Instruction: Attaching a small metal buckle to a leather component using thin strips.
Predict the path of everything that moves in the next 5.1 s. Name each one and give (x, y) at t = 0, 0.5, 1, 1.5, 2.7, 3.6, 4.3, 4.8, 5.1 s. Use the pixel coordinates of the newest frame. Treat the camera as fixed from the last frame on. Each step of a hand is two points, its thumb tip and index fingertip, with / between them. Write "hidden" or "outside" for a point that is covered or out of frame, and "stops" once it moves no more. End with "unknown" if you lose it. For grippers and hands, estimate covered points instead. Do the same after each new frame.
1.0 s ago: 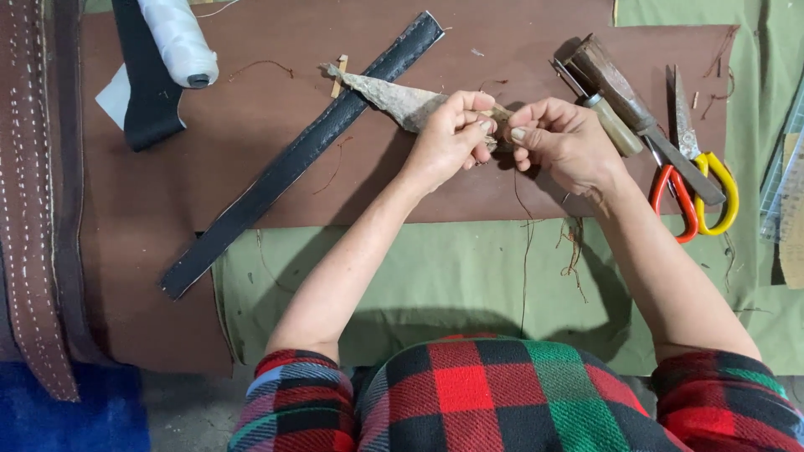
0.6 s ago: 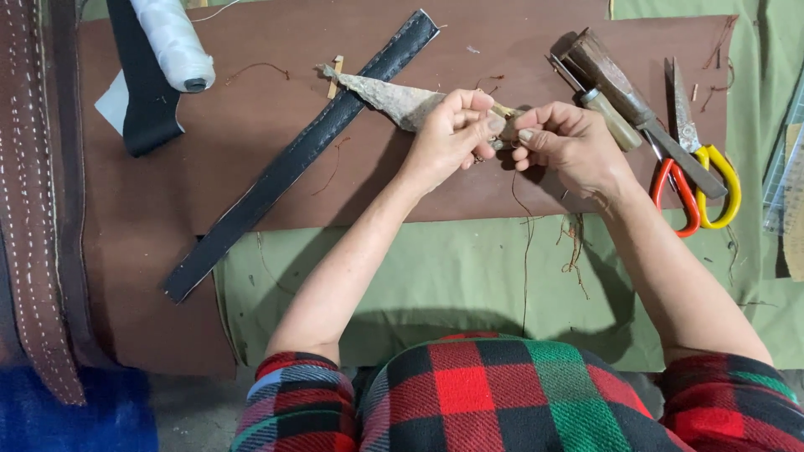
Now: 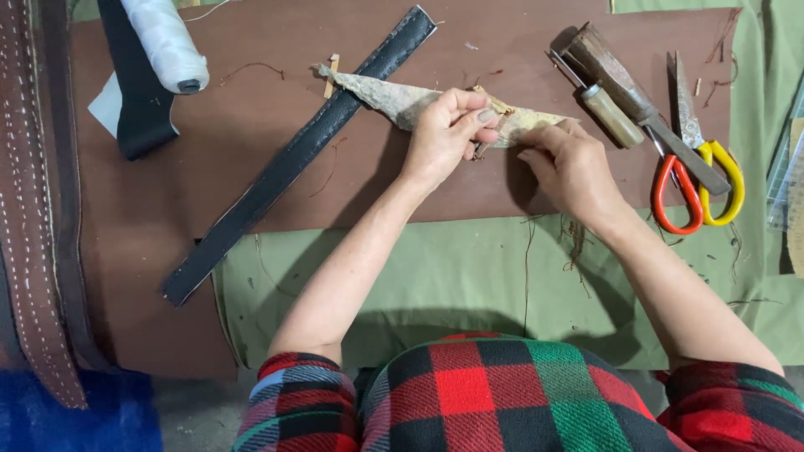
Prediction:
small tan leather piece with metal buckle: (495, 108) (491, 107) (492, 111) (498, 109) (491, 103) (496, 106) (488, 100) (483, 95) (483, 96)
thin brown leather strip: (528, 226) (513, 222) (513, 203) (515, 199) (494, 209) stops
left hand: (488, 109)/(486, 101) (482, 98)/(484, 99) (479, 103)/(484, 106) (487, 114)/(490, 106) (487, 120)/(493, 113) (479, 123)/(490, 109) (485, 124)/(493, 112) (483, 125)/(488, 113) (481, 132)/(490, 108)
right hand: (523, 153)/(522, 139) (540, 113)/(542, 129) (519, 126)/(520, 139) (539, 110)/(546, 124) (504, 127)/(499, 119) (505, 133)/(499, 118) (498, 136)/(498, 135) (508, 120)/(493, 112) (500, 127)/(495, 116)

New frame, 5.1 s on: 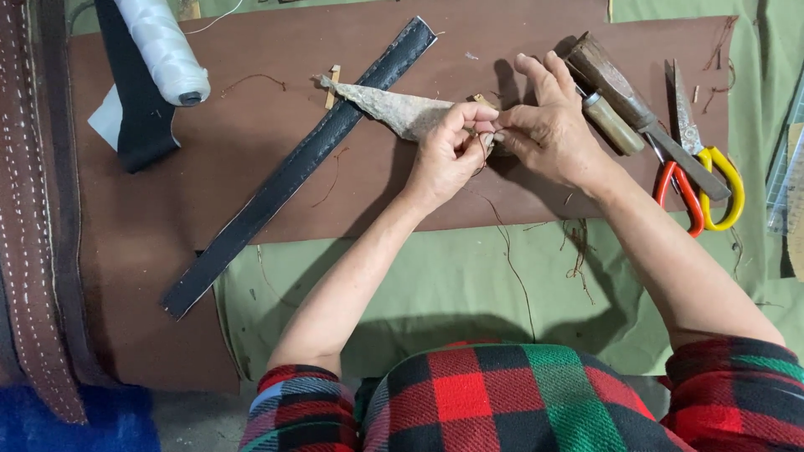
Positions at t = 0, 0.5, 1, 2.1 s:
left hand: (484, 140)/(492, 116) (474, 134)/(489, 120) stops

